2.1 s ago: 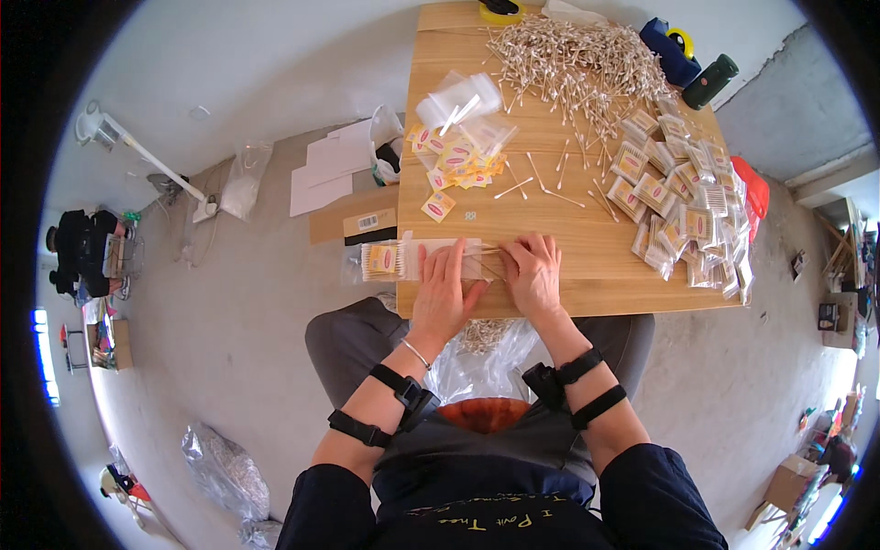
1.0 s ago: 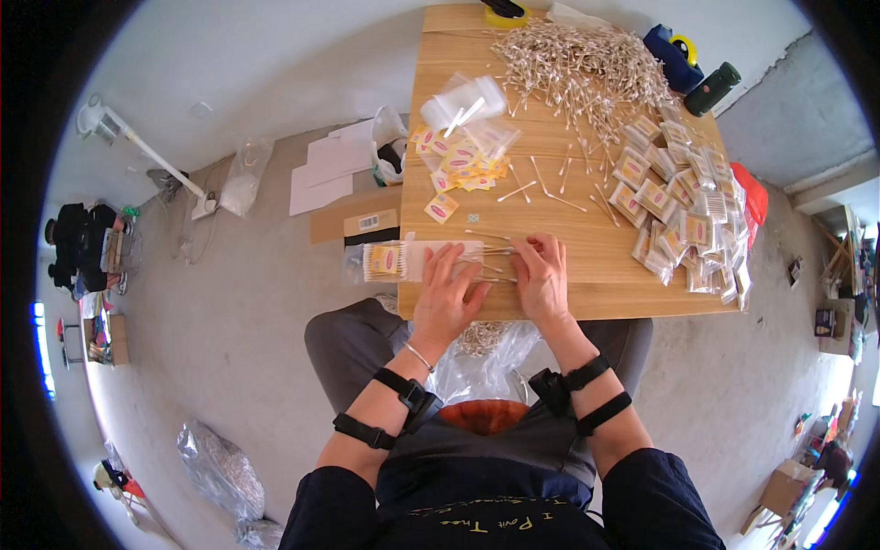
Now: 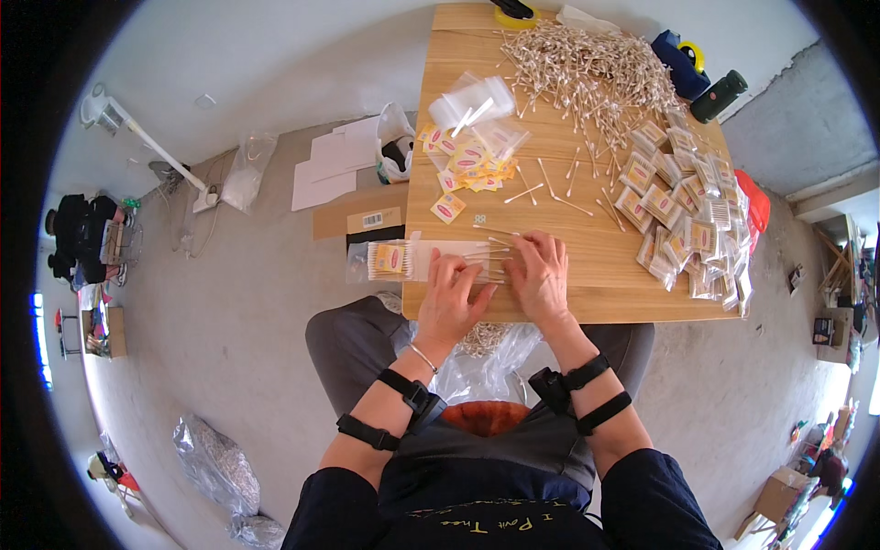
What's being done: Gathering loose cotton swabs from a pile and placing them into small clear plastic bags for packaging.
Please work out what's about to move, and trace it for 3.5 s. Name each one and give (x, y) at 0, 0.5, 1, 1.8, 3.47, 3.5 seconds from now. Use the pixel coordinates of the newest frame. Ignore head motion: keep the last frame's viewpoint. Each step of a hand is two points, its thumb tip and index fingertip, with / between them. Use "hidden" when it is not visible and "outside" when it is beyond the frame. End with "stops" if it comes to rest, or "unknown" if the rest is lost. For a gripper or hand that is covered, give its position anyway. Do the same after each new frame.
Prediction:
bunch of wooden cotton swabs: (492, 260) (495, 266) (474, 264) (488, 274) (478, 263) (479, 263)
left hand: (489, 289)/(480, 268) (488, 288)/(471, 246) (481, 288)/(463, 237) (489, 290)/(488, 263) (440, 263)/(442, 233) (440, 262)/(442, 233)
right hand: (512, 263)/(514, 243) (534, 252)/(532, 230) (494, 268)/(480, 250) (536, 193)/(545, 178) (453, 303)/(481, 248) (453, 299)/(482, 245)

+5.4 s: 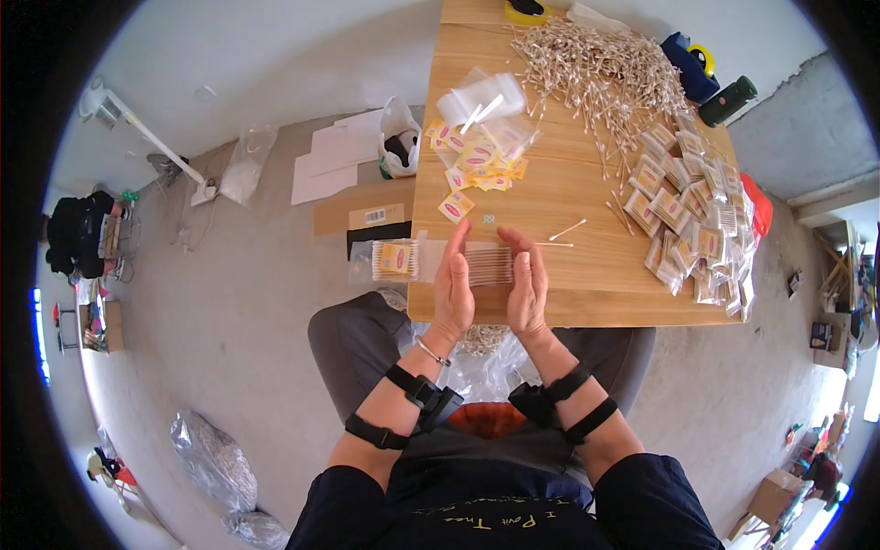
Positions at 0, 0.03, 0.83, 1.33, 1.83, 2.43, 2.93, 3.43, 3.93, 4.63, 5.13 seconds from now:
single cotton swab: (568, 230) (568, 230) (566, 234) (485, 237) hidden hidden hidden hidden hidden hidden hidden
single cotton swab: (553, 245) (553, 245) (550, 242) (484, 240) hidden hidden hidden hidden hidden hidden hidden
right hand: (529, 250)/(510, 232) (525, 251)/(507, 234) (563, 243)/(561, 230) (509, 242)/(501, 233) (494, 248)/(484, 227) (532, 237)/(514, 212) (467, 303)/(497, 242) (474, 300)/(497, 237) (487, 289)/(498, 237) (480, 297)/(498, 236) (482, 296)/(496, 237)

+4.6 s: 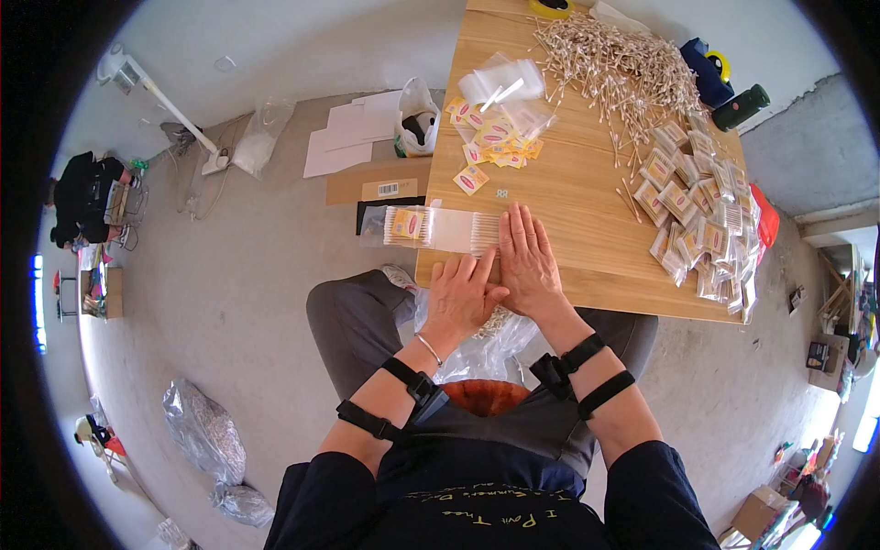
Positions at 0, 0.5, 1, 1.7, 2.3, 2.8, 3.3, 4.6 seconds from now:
single cotton swab: hidden hidden hidden hidden hidden (492, 240) (518, 262) (537, 293)
left hand: (508, 288)/(491, 246) (505, 293)/(490, 250) (510, 296)/(495, 248) (508, 294)/(494, 249) (507, 291)/(494, 249) (487, 243)/(481, 232) (516, 259)/(514, 253) (531, 285)/(532, 280)
right hand: (485, 272)/(507, 213) (487, 271)/(506, 213) (509, 256)/(503, 238) (508, 251)/(502, 247) (502, 243)/(502, 239) (505, 245)/(508, 240) (516, 274)/(523, 266) (533, 309)/(534, 299)

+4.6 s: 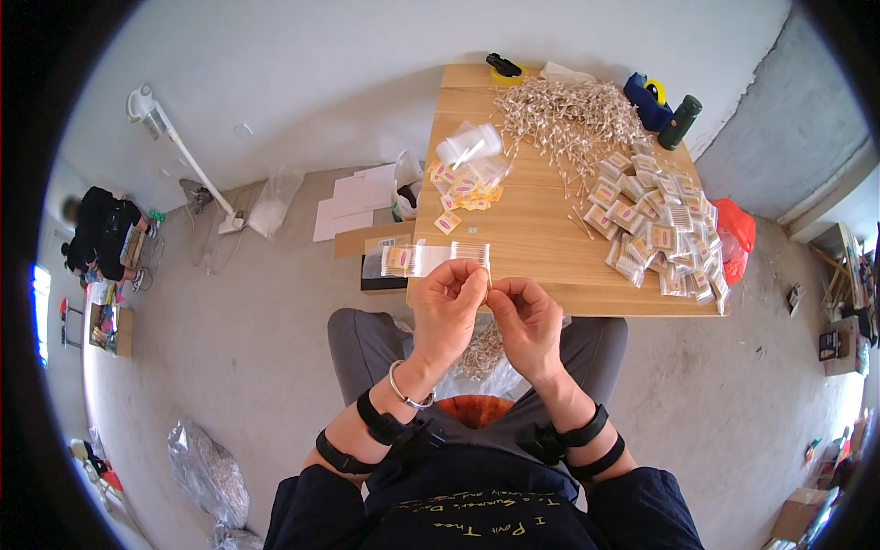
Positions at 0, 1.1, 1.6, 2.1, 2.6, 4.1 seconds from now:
left hand: (481, 273)/(483, 271) (478, 273)/(481, 271) (477, 271)/(482, 271) (474, 299)/(478, 316) (487, 275)/(487, 271) (493, 284)/(495, 277)

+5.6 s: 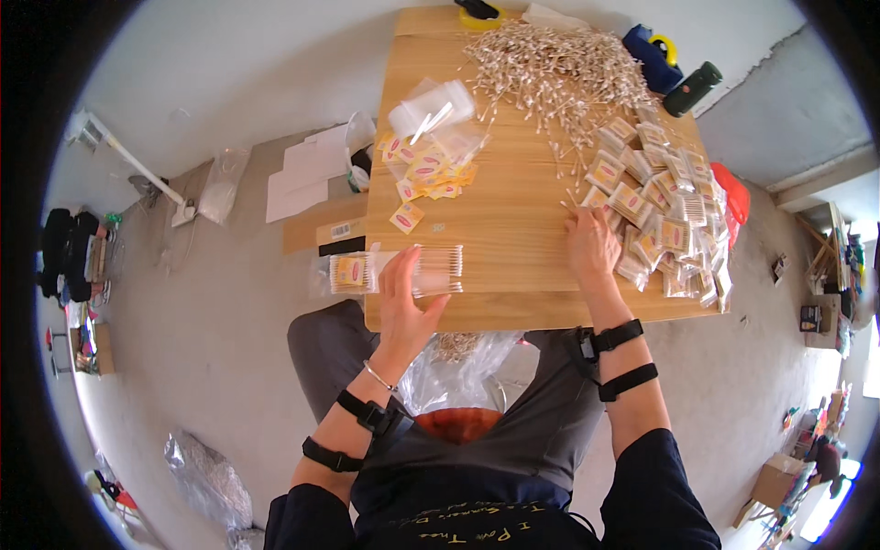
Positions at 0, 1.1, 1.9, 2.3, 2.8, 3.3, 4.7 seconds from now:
left hand: (439, 296)/(415, 250) (407, 281)/(384, 239) (397, 273)/(393, 239) (394, 270)/(397, 235) (388, 264)/(403, 232) (408, 290)/(403, 256) (461, 317)/(431, 279)
right hand: (571, 221)/(578, 218) (486, 272)/(504, 237) (468, 260)/(485, 223) (450, 265)/(445, 239) (456, 263)/(460, 229) (424, 322)/(444, 253) (439, 302)/(445, 249)

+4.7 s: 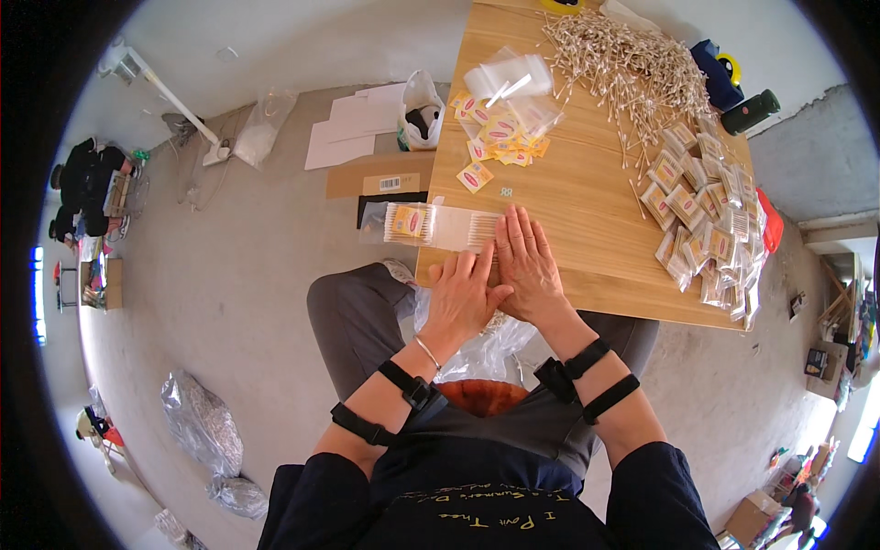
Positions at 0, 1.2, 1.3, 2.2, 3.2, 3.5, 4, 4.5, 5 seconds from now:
bunch of wooden cotton swabs: (491, 234) (491, 230) (491, 230) (494, 231) (480, 244) (480, 245) (478, 241) (470, 236) (462, 235)
left hand: (512, 286)/(487, 244) (514, 269)/(489, 228) (514, 268)/(489, 227) (499, 250)/(485, 227) (469, 237)/(465, 206) (463, 233)/(459, 203) (462, 228)/(457, 198) (452, 216)/(445, 188) (443, 209)/(433, 181)
right hand: (489, 269)/(505, 216) (490, 267)/(501, 218) (490, 268)/(501, 219) (473, 280)/(502, 219) (462, 282)/(494, 230) (462, 272)/(496, 228) (462, 265)/(496, 226) (453, 261)/(486, 222) (449, 263)/(480, 221)

